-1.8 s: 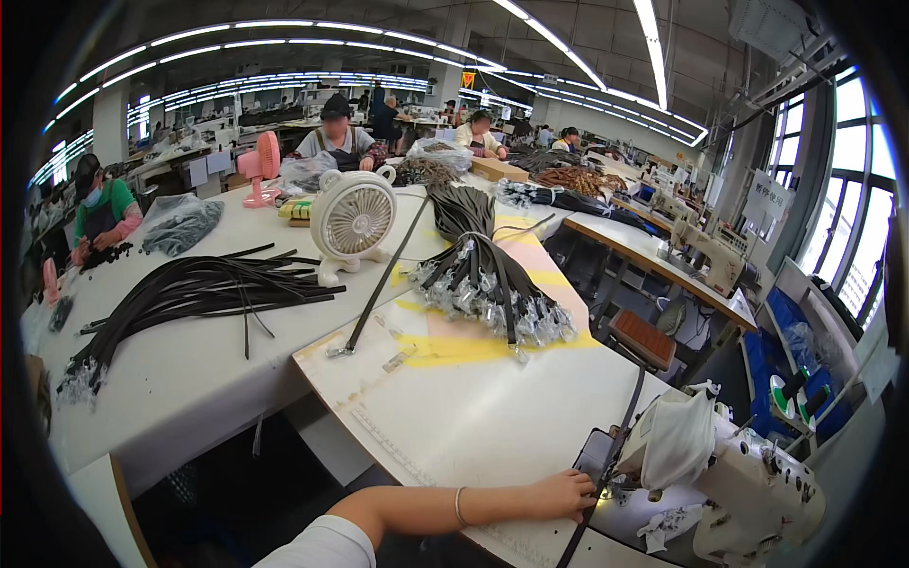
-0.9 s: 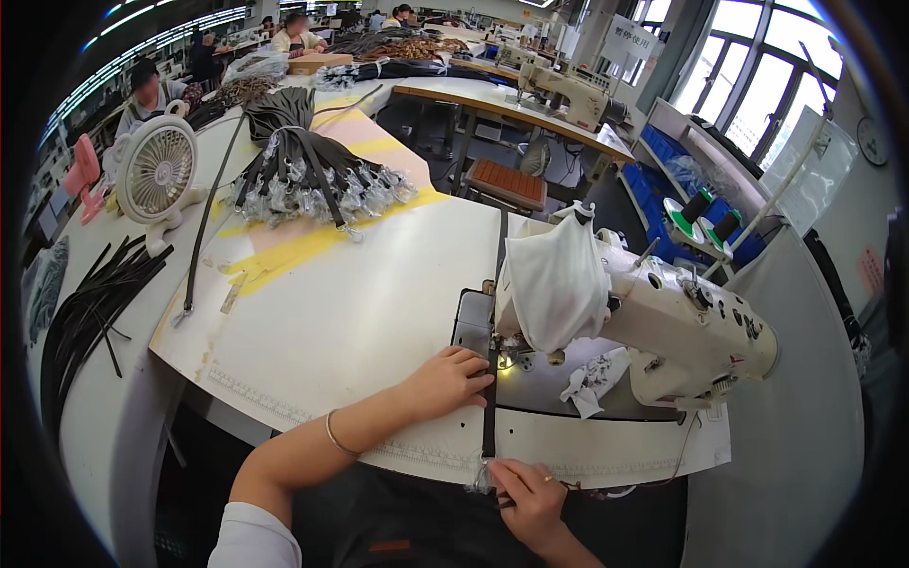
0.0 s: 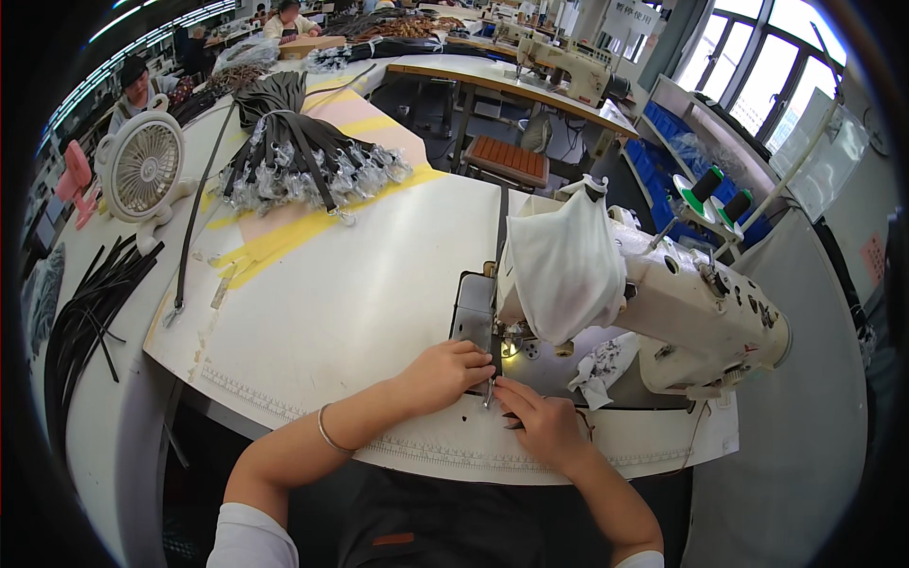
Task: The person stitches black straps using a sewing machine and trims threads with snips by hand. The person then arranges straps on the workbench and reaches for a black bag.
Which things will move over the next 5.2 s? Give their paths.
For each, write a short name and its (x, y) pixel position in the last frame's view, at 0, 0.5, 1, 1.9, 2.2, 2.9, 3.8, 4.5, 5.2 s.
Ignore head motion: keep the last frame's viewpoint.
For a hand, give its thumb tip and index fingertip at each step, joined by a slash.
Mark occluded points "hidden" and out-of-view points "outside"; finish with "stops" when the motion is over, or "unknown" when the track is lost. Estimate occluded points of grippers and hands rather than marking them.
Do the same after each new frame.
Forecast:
black strap with metal clasp: (501, 239) (508, 201) stops
small black thread snips: (514, 423) (543, 422) hidden hidden hidden hidden hidden hidden hidden
left hand: (471, 383)/(491, 370) (483, 377)/(490, 354) (482, 367)/(496, 350) (481, 361)/(498, 343) (483, 363)/(497, 343) (484, 363)/(497, 343) (485, 370)/(498, 347) (481, 365)/(495, 342) (481, 362)/(497, 341)
right hand: (516, 417)/(501, 393) (546, 415)/(539, 389) (795, 327)/(793, 330) (791, 336)/(785, 342) (794, 345)/(786, 348) (783, 361)/(772, 357) (792, 336)/(786, 344) (793, 336)/(788, 343) (790, 351)/(782, 351)

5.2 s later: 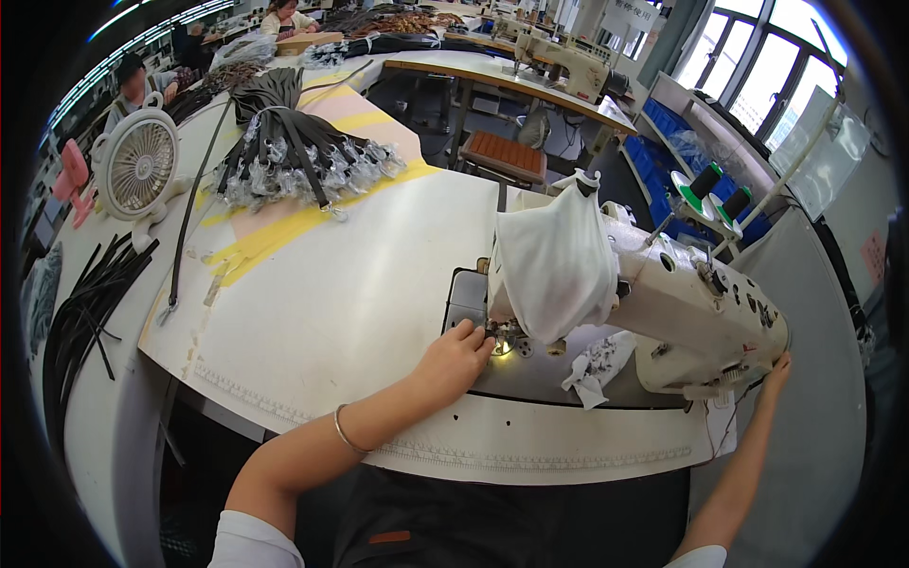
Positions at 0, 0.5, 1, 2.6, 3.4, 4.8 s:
black strap with metal clasp: (190, 197) (190, 197) (190, 197) (161, 203) (401, 437) (460, 450)
left hand: (474, 360)/(490, 339) (477, 362)/(492, 341) (478, 360)/(492, 339) (194, 318)/(202, 300) (400, 387)/(400, 387) (470, 365)/(487, 341)
right hand: (789, 351)/(781, 351) (789, 344)/(782, 349) (786, 351)/(776, 353) (711, 405)/(701, 401) (420, 545)/(416, 549) (787, 310)/(786, 317)

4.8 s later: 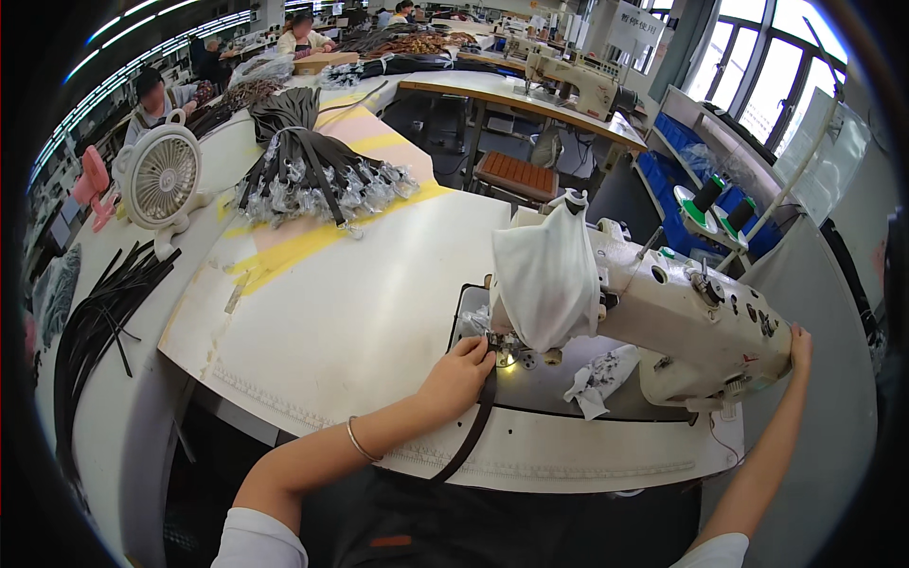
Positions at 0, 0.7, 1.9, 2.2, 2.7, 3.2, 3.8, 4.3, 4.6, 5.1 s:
right hand: (795, 319)/(795, 327) (790, 320)/(791, 330) (799, 352)/(795, 353) (798, 355)/(795, 358) (797, 336)/(792, 343) (795, 349)/(793, 353) (800, 338)/(799, 337) (797, 333)/(795, 337) (798, 331)/(799, 335) (793, 357)/(787, 358)

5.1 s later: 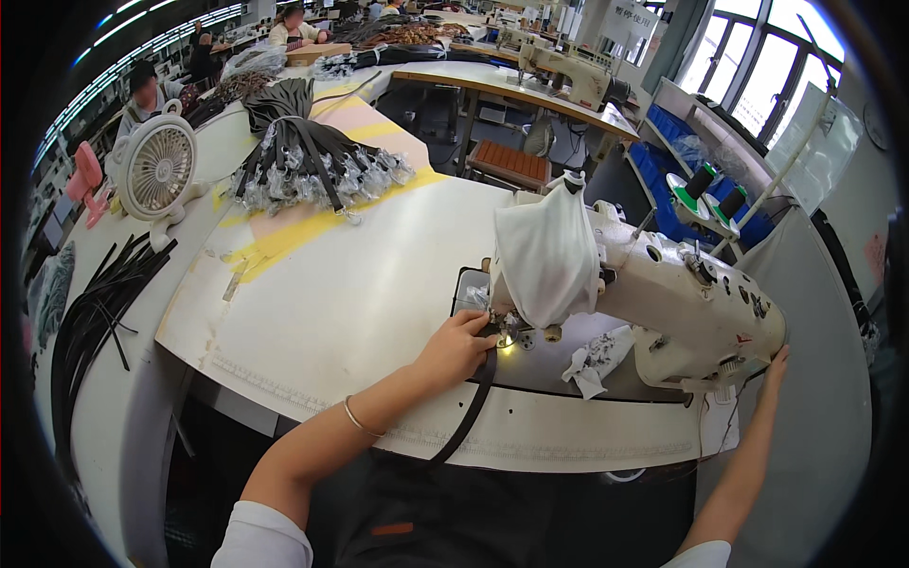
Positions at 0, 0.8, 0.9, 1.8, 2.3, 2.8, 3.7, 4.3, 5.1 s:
black strap with metal clasp: hidden hidden hidden (521, 200) (476, 204) (466, 236) (420, 215) (71, 354) hidden
black strap with metal clasp: (454, 443) (468, 443) (473, 441) (487, 434) (482, 427) (482, 427) (486, 439) (488, 436) (487, 429)
small black thread snips: hidden hidden hidden (505, 433) (537, 409) (470, 328) (503, 422) stops
left hand: (479, 353)/(496, 340) (476, 364)/(489, 349) (476, 367)/(488, 354) (490, 264)/(486, 249) (472, 253)/(468, 237) (441, 352)/(444, 323) (379, 291)/(385, 256) unknown
right hand: (786, 343)/(780, 345) (772, 362)/(769, 360) (743, 365)/(740, 361) (483, 424)/(479, 402) (510, 397)/(518, 388) (475, 344)/(482, 339) (488, 410)/(486, 399) stops

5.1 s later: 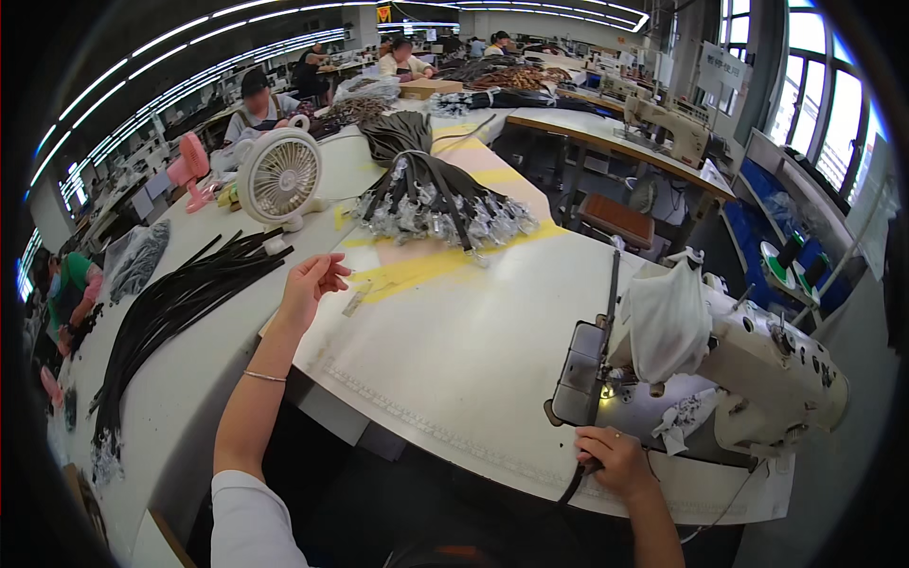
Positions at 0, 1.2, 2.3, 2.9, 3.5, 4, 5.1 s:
black strap with metal clasp: (581, 469) (588, 448) (588, 438) (597, 415) (600, 394) (602, 372) (616, 307)
small black thread snips: (592, 466) (577, 476) hidden (579, 473) (580, 473) (585, 475) (590, 455)
left hand: (327, 263)/(342, 263) (574, 425)/(583, 406) (573, 424)/(586, 400) (574, 425)/(589, 395) (575, 427)/(593, 394) (577, 428)/(595, 393) (581, 419)/(592, 396)
right hand: (581, 456)/(583, 445) (566, 469)/(578, 460) unknown

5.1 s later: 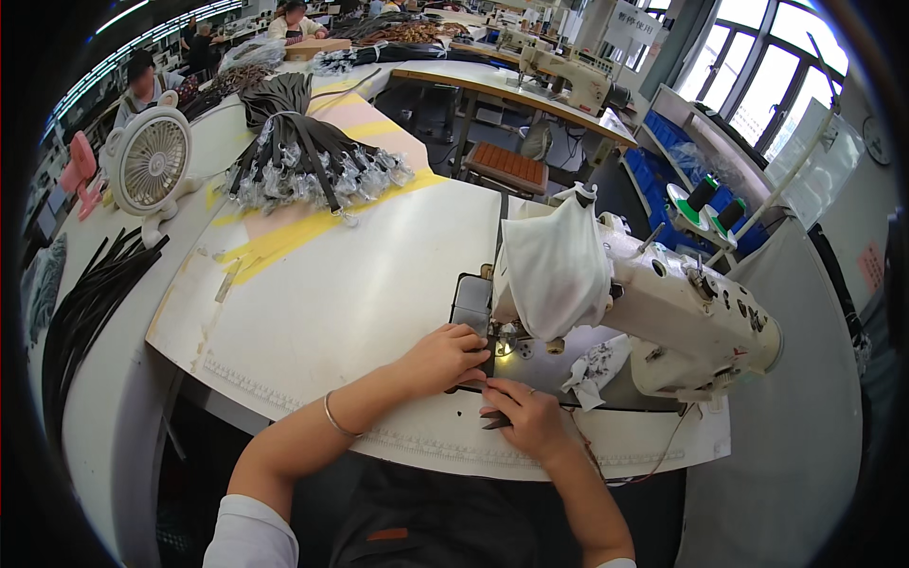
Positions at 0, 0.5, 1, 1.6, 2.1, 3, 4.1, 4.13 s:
black strap with metal clasp: (500, 256) (503, 212) (504, 206) (503, 206) (440, 218) stops
small black thread snips: (497, 420) (522, 438) (545, 459) hidden hidden hidden hidden hidden
left hand: (480, 382)/(488, 355) (477, 361)/(483, 351) (484, 322)/(494, 313) (485, 319)/(494, 309) (475, 338)/(467, 335) (477, 339)/(476, 333) stops
right hand: (490, 411)/(490, 396) (510, 427)/(515, 413) (532, 437)/(538, 424) (785, 338)/(783, 342) (780, 352)/(771, 359) (767, 368)/(755, 366) (775, 361)/(768, 365) (777, 359)/(770, 364)

